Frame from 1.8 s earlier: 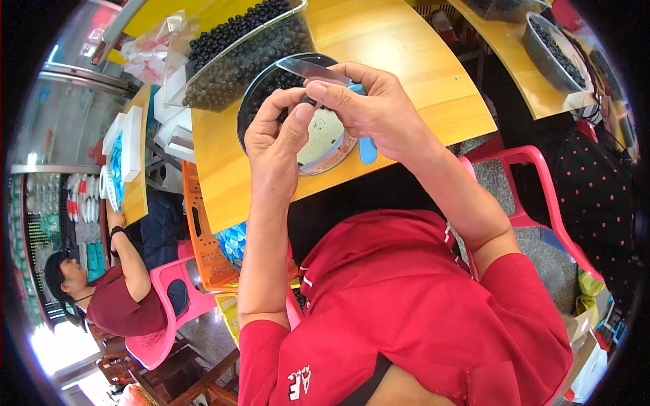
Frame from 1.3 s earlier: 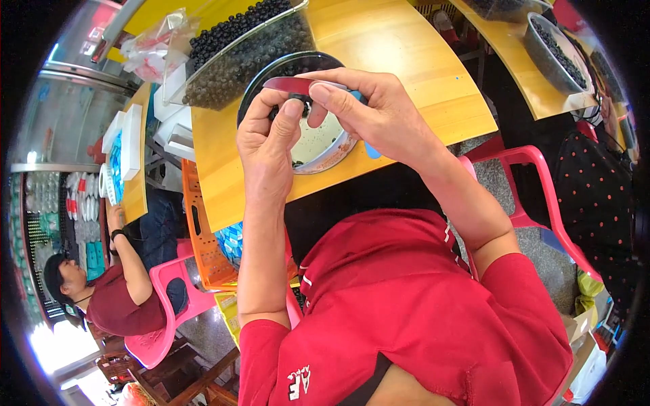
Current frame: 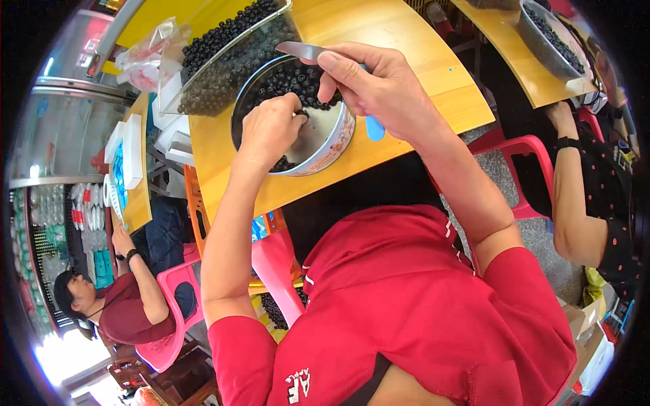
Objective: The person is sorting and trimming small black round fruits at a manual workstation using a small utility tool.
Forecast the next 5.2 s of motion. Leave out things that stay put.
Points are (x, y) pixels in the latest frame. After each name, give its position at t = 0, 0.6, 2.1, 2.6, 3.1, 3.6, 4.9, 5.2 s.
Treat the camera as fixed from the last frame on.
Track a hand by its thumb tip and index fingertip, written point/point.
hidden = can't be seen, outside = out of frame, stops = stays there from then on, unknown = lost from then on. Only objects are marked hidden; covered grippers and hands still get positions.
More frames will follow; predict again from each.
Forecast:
small knife with blue handle: (337, 59) (329, 80) (316, 97) (316, 91) (310, 99) (334, 64) (333, 77) (328, 80)
small black round fruit: (302, 114) (300, 108) (285, 109) (287, 104) (284, 111) hidden hidden hidden
left hand: (303, 118)/(292, 113) (310, 113)/(300, 106) (287, 109)/(286, 105) (289, 111)/(284, 104) (283, 113)/(279, 106) (210, 99)/(227, 107) (302, 101)/(298, 82) (305, 103)/(299, 90)
right hand: (327, 60)/(309, 64) (306, 100)/(311, 84) (306, 94)/(289, 92) (307, 90)/(292, 94) (303, 101)/(292, 100) (325, 55)/(303, 57) (317, 71)/(300, 81) (304, 82)/(298, 83)

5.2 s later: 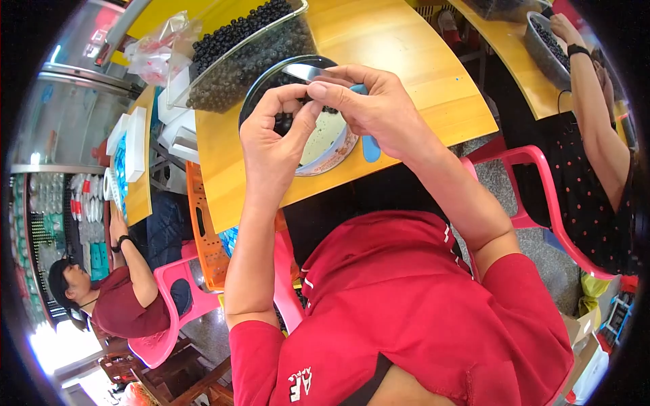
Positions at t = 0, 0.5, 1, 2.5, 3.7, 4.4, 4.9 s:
small knife with blue handle: (341, 82) (334, 84) (326, 93) (346, 68) (350, 75) stops
left hand: (317, 103)/(312, 91) (298, 104)/(304, 93) (286, 103)/(292, 95) (252, 93)/(265, 95) (323, 101)/(314, 84) (315, 104)/(313, 88) (306, 102)/(312, 88)
right hand: (318, 82)/(311, 83) (319, 85)/(308, 84) (320, 92)/(300, 85) (337, 68)/(316, 71) (321, 81)/(317, 74) stops

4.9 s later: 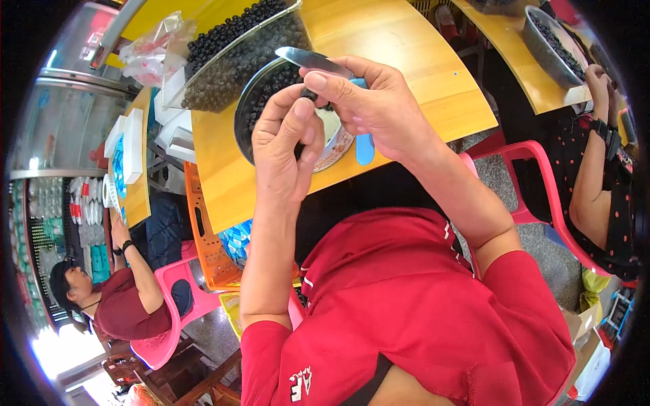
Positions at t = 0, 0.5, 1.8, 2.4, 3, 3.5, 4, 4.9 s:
small knife with blue handle: (341, 73) (321, 92) (328, 87) (362, 80) (343, 77) (333, 42) (322, 62) (313, 73)
small black round fruit: (308, 94) (295, 106) (299, 98) hidden hidden hidden hidden hidden
left hand: (302, 100)/(307, 86) (284, 104)/(289, 93) (302, 108)/(293, 95) (187, 252)/(189, 244) (204, 262)/(199, 259) (286, 113)/(275, 107) (285, 102)/(290, 95) (292, 99)/(295, 87)
right hand: (317, 78)/(305, 73) (317, 91)/(296, 81) (324, 87)/(307, 96) (348, 60)/(326, 55) (329, 52)/(304, 57) (324, 24)/(306, 43) (305, 59)/(295, 66) (290, 81)/(284, 74)

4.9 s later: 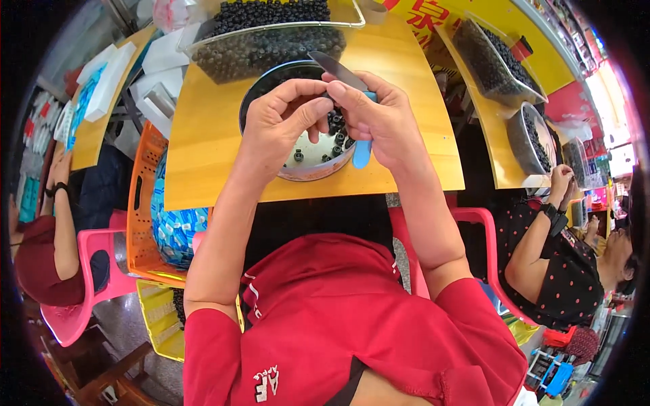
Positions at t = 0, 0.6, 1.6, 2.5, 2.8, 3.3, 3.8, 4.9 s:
small knife with blue handle: (360, 89) (364, 98) (392, 94) (367, 90) (360, 78) (388, 80) (360, 85) (376, 79)
left hand: (326, 102)/(331, 92) (327, 97)/(334, 87) (303, 151)/(292, 143) (335, 106)/(334, 89) (326, 66)/(331, 65) (306, 151)/(300, 140) (313, 78)/(315, 65) (313, 93)/(323, 80)
right hand: (340, 85)/(329, 76) (361, 94)/(346, 75) (390, 88)/(372, 78) (351, 81)/(336, 72) (365, 61)/(340, 60) (389, 69)/(371, 62) (339, 79)/(331, 73) (349, 78)/(345, 73)

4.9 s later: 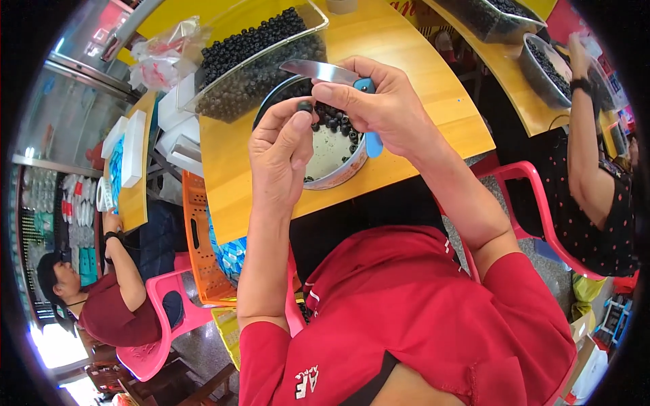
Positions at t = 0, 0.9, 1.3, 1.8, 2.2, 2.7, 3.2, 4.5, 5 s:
small knife with blue handle: (347, 79) (335, 99) (338, 91) (363, 79) (366, 75) (363, 77) (347, 85) (337, 94) (338, 93)
left hand: (300, 114)/(305, 97) (300, 116)/(298, 99) (297, 108)/(304, 91) (303, 141)/(300, 142) (294, 131)/(291, 129) (301, 145)/(296, 136) (313, 110)/(307, 94) (311, 120)/(305, 101) (306, 119)/(308, 102)
right hand: (319, 91)/(318, 84) (328, 98)/(308, 86) (338, 88)/(319, 95) (358, 74)/(335, 75) (359, 70)/(336, 74) (355, 72)/(333, 77) (320, 93)/(317, 86) (318, 99)/(314, 100) (322, 96)/(311, 99)

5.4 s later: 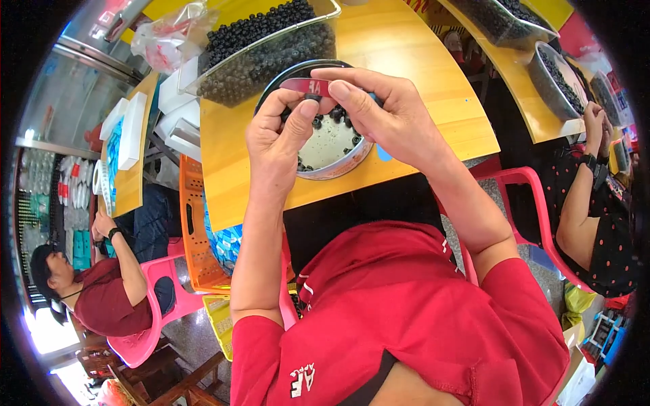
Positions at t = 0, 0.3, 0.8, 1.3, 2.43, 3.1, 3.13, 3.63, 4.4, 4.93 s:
small knife with blue handle: (340, 90) (341, 89) (341, 90) (375, 59) (350, 71) (345, 57) (345, 57) (345, 69) (344, 71) (339, 89)
small black round fruit: hidden hidden hidden hidden (304, 77) (317, 76) (318, 77) (318, 83) (308, 91) (308, 99)
left hand: (311, 103)/(312, 94) (311, 107)/(312, 96) (310, 104)/(311, 94) (260, 83)/(277, 86) (287, 81)/(312, 80) (310, 82)/(319, 77) (313, 83)/(318, 77) (321, 93)/(321, 81) (306, 98)/(312, 87) (304, 103)/(303, 98)
right hand: (338, 87)/(317, 73) (337, 85)/(322, 93) (338, 85)/(321, 90) (375, 56)/(347, 58) (324, 78)/(318, 67) (321, 61)/(320, 53) (320, 64)/(320, 55) (322, 71)/(315, 68) (334, 70)/(313, 67) (331, 87)/(308, 82)

